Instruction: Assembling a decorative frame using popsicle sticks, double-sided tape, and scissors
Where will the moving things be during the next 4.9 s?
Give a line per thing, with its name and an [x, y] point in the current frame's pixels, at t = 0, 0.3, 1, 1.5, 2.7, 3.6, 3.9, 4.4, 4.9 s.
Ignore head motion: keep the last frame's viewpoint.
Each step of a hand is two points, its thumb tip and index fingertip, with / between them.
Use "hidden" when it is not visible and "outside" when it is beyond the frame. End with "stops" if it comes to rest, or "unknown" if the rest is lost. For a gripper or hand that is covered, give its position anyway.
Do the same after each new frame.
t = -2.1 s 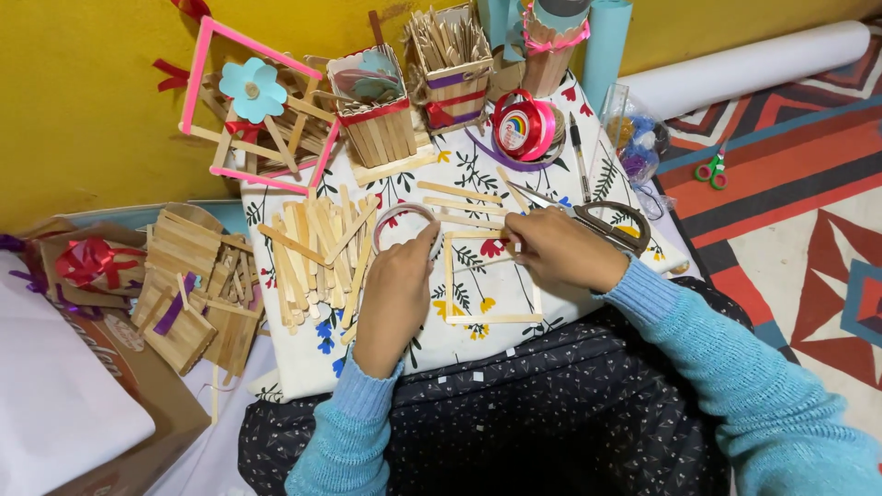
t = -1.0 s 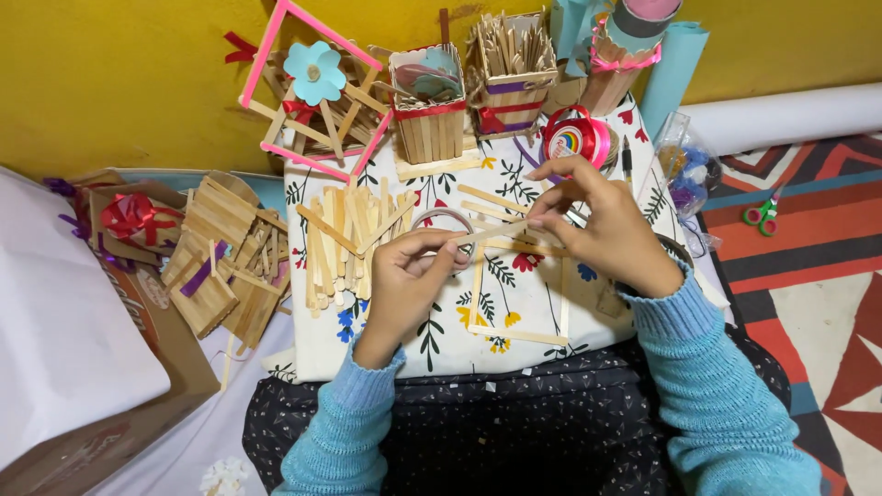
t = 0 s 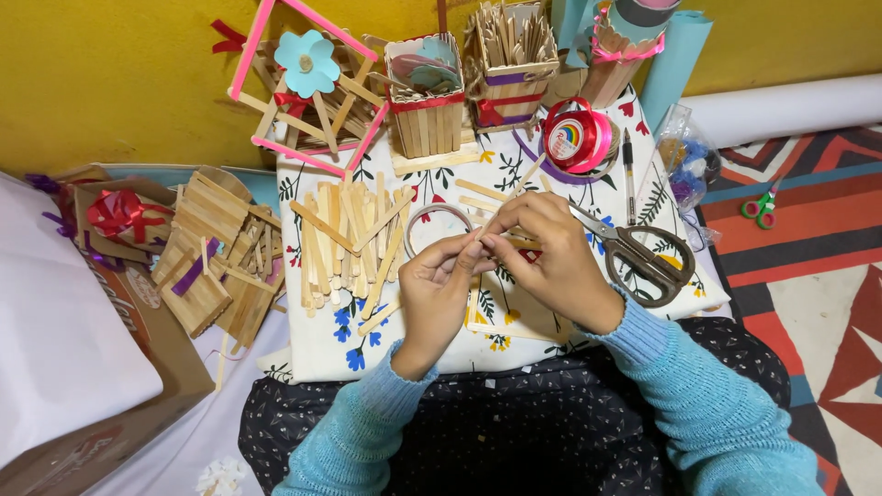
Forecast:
wooden popsicle stick: [514, 194] [520, 191] [479, 212] [465, 213] [438, 246] [436, 261] [429, 249] [509, 232] [472, 293]
left hand: [475, 247]/[480, 235] [477, 248]/[481, 235] [425, 217]/[431, 217] [407, 217]/[416, 215] [479, 248]/[483, 249] [476, 248]/[480, 252] [472, 246]/[476, 244] [486, 280]/[484, 279] [491, 278]/[489, 281]
right hand: [489, 238]/[493, 237] [484, 240]/[502, 244] [528, 207]/[517, 202] [523, 209]/[513, 198] [501, 247]/[495, 232] [495, 239]/[494, 238] [498, 238]/[497, 238] [551, 182]/[529, 179] [510, 256]/[496, 240]

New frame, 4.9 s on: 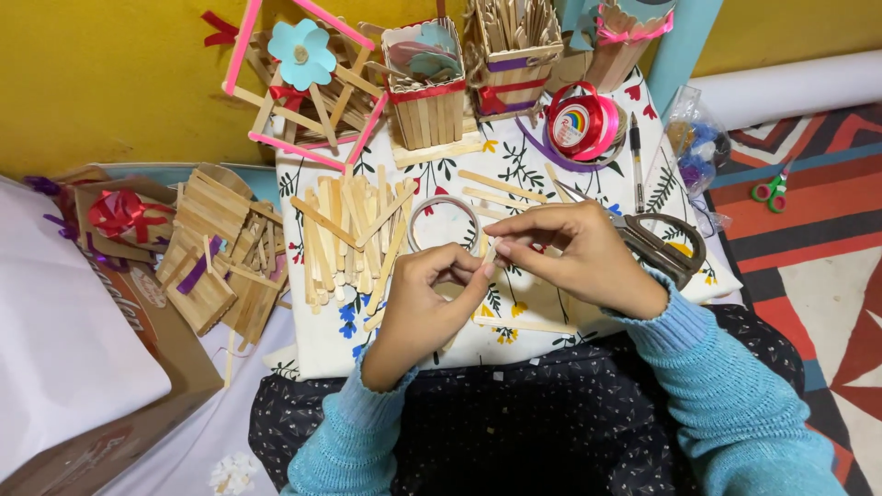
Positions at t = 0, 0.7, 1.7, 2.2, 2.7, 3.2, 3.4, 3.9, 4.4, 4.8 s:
square popsicle stick frame: [525, 281] [525, 281] [525, 281] [525, 281] [525, 281] [525, 281] [525, 281] [547, 223] [525, 268] [518, 262]
wooden popsicle stick: [471, 289] [467, 296] [472, 288] [475, 290] [470, 256] [523, 212] [569, 199] [605, 174] [552, 204] [518, 227]
left hand: [491, 273]/[489, 276] [485, 272]/[486, 281] [485, 263]/[483, 272] [489, 264]/[485, 274] [469, 235]/[461, 232] [504, 241]/[493, 211] [513, 256]/[502, 229] [491, 236]/[481, 234] [463, 234]/[492, 236] [451, 243]/[476, 223]
right hand: [510, 250]/[495, 234] [508, 257]/[495, 239] [504, 243]/[498, 227] [495, 240]/[497, 242] [574, 196]/[570, 192] [541, 234]/[538, 231] [568, 210]/[558, 208] [573, 194]/[564, 188] [530, 221]/[522, 186] [513, 233]/[513, 224]

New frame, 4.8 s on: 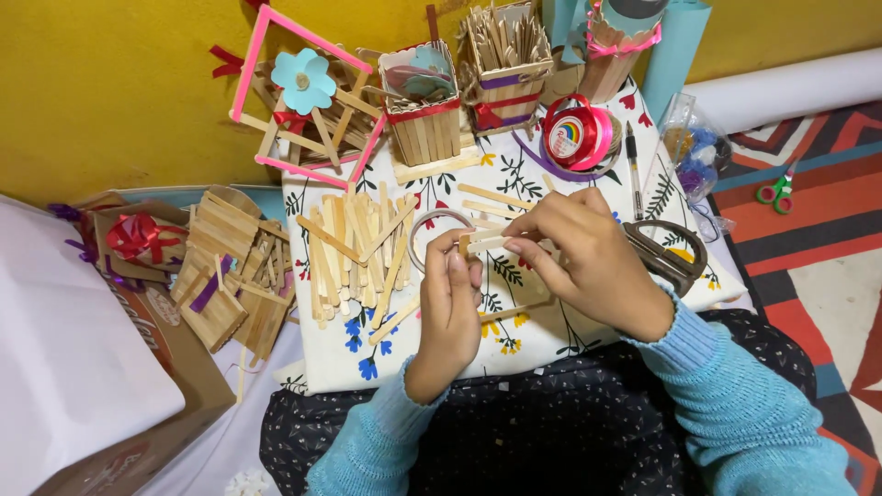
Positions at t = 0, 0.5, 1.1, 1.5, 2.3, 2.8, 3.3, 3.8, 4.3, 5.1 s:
square popsicle stick frame: [513, 273] [507, 268] [506, 268] [507, 266] [496, 261] [488, 254] [493, 243] [505, 261] [560, 283] [543, 293]
wooden popsicle stick: [513, 238] [507, 244] [508, 241] [510, 238] [474, 238] [480, 226] [494, 231] [486, 211] [521, 249] [508, 257]
white double-sided tape roll: [444, 240] [444, 240] [444, 240] [444, 240] [444, 240] [444, 240] [444, 240] [444, 240] [447, 241] [419, 248]
left hand: [448, 256]/[472, 236] [459, 267]/[484, 230] [461, 269]/[491, 234] [459, 270]/[495, 235] [405, 268]/[441, 237] [419, 247]/[437, 224] [448, 265]/[446, 249] [427, 234]/[441, 234] [471, 279]/[464, 257] [454, 270]/[447, 263]
right hand: [507, 244]/[508, 235] [501, 247]/[502, 244] [503, 251]/[511, 252] [504, 250]/[511, 254] [544, 220]/[542, 208] [548, 205]/[550, 197] [546, 191]/[548, 184] [545, 192]/[540, 175] [561, 224]/[558, 216] [516, 219]/[518, 213]

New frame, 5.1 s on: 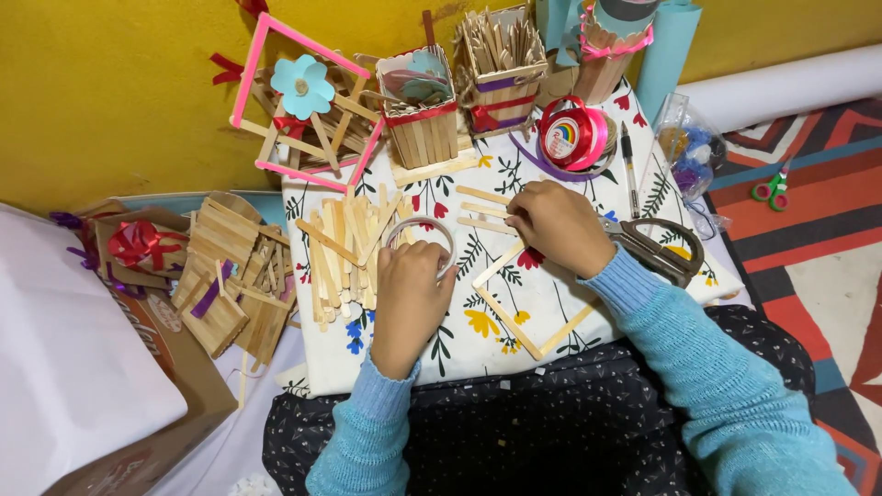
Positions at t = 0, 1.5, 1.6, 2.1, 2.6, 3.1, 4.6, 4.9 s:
square popsicle stick frame: [542, 293] [486, 206] [494, 252] [479, 274] [483, 275] [486, 275] [478, 264] [479, 262]
wooden popsicle stick: [500, 214] [598, 181] [581, 202] [500, 226] [474, 252] [480, 252] [469, 244] [469, 253]
left hand: [453, 271]/[445, 264] [421, 260]/[446, 245] [352, 238]/[414, 222] [429, 256]/[447, 230] [440, 272]/[462, 242] [441, 274]/[461, 245] [401, 274]/[415, 251] [392, 284]/[402, 250]
right hand: [514, 220]/[517, 214] [560, 205]/[550, 204] [555, 227]/[541, 229] [536, 216]/[509, 217] [505, 237]/[496, 237] [505, 240]/[494, 237] [540, 220]/[538, 215] [560, 239]/[543, 217]

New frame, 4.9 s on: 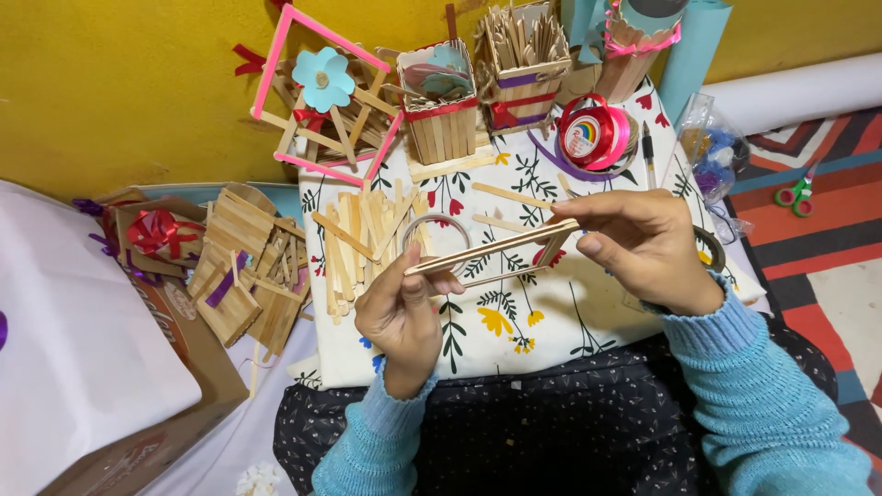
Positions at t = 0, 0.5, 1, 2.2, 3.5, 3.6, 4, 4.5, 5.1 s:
square popsicle stick frame: [496, 258] [508, 270] [507, 258] [529, 236] [528, 299] stops
wooden popsicle stick: [492, 248] [513, 262] [502, 238] [505, 195] hidden hidden hidden hidden hidden
wooden popsicle stick: [507, 225] [507, 225] [507, 225] [507, 225] [516, 215] [518, 209] [527, 236] hidden hidden
white double-sided tape roll: [436, 245] [436, 245] [436, 245] [436, 245] [423, 213] [415, 212] [444, 220] [466, 223] [479, 232]
left hand: [409, 278]/[419, 243] [415, 288]/[403, 230] [439, 258]/[450, 247] [462, 230]/[463, 229] [437, 239]/[432, 232] [431, 234]/[429, 227] [428, 230]/[443, 227] [488, 258]/[476, 231] [505, 265]/[482, 236]
right hand: [580, 236]/[564, 213] [602, 237]/[565, 238] [578, 195]/[555, 204] [573, 209]/[559, 160] [529, 221]/[531, 218] [534, 220]/[530, 221] [539, 243]/[528, 242] [518, 231]/[513, 215] [514, 242]/[505, 223]

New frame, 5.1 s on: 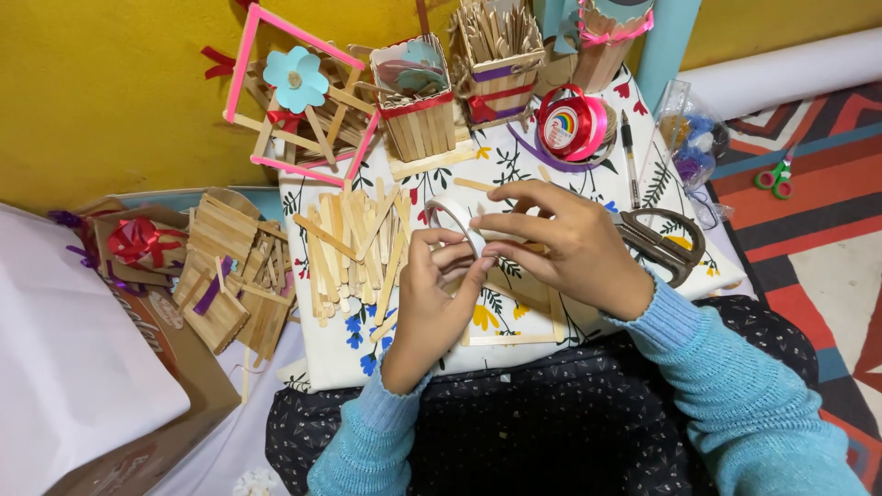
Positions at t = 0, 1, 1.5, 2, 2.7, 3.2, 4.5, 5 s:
wooden popsicle stick: hidden hidden hidden hidden hidden hidden [503, 241] [494, 224]
white double-sided tape roll: [456, 231] [491, 247] [510, 261] [514, 264] [522, 259] [538, 257] [434, 235] [434, 235]
large dark-handled scissors: [635, 234] [633, 232] [601, 263] [602, 263] [619, 234] [630, 232] [643, 244] [643, 244]
left hand: [483, 264]/[460, 236] [499, 277]/[492, 236] [514, 289]/[510, 246] [518, 293]/[515, 248] [518, 290]/[511, 241] [532, 286]/[529, 238] [469, 259]/[471, 237] [459, 243]/[462, 242]
right hand: [490, 240]/[480, 221] [622, 288]/[643, 234] [599, 299]/[614, 250] [601, 294]/[615, 253] [638, 260]/[648, 235] [603, 235]/[596, 229] [520, 242]/[515, 203] [510, 225]/[516, 216]

